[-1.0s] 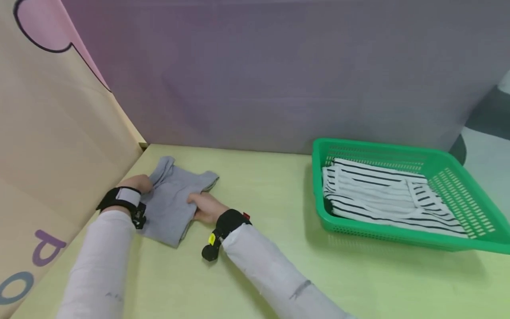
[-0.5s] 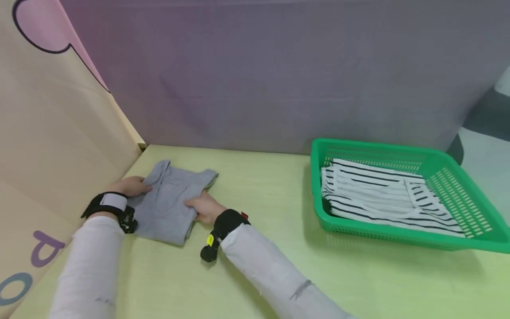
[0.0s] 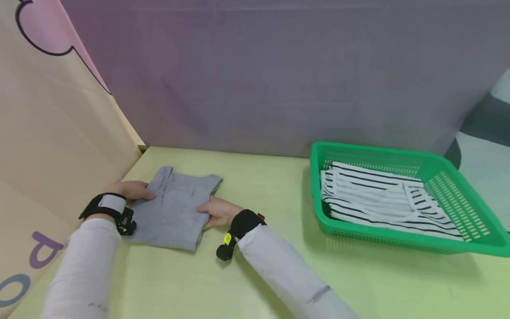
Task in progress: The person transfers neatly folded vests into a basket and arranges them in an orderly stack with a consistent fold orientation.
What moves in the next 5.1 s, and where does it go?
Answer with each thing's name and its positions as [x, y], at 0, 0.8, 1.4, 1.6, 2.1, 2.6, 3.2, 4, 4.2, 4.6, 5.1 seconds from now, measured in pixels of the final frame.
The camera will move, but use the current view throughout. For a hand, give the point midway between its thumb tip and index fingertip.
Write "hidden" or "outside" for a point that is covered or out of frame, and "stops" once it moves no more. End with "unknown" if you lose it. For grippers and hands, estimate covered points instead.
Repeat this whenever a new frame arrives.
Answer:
folded gray vest: [175, 208] [189, 214] [203, 213] [208, 214] [218, 214] [223, 214] [228, 217] [228, 207] [225, 204] [225, 201] [223, 196]
left hand: [155, 191] [169, 198] [183, 197] [189, 197] [198, 196] [202, 198] [213, 199] [209, 189] [206, 183] [204, 178] [201, 172]
right hand: [195, 201] [215, 204] [230, 204] [236, 203] [246, 202] [245, 201] [250, 203] [254, 194] [253, 192] [251, 188] [253, 181]

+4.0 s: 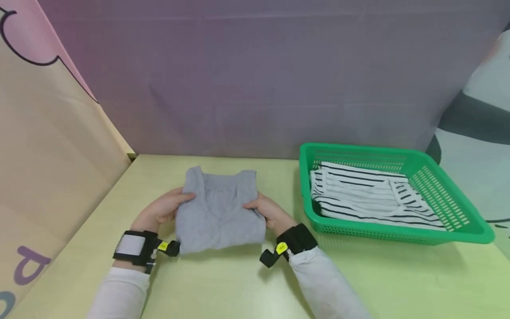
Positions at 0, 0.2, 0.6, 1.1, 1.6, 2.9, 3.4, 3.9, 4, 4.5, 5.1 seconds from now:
folded gray vest: [221, 211] [218, 207] [217, 205] [215, 200] [219, 198] [242, 207] [257, 215] [263, 220] [264, 219] [277, 219] [285, 209]
left hand: [201, 193] [198, 188] [195, 183] [193, 177] [193, 174] [212, 184] [224, 192] [228, 194] [230, 194] [240, 194] [248, 184]
right hand: [246, 197] [245, 194] [243, 190] [244, 183] [249, 178] [273, 187] [288, 193] [295, 198] [295, 197] [306, 197] [314, 189]

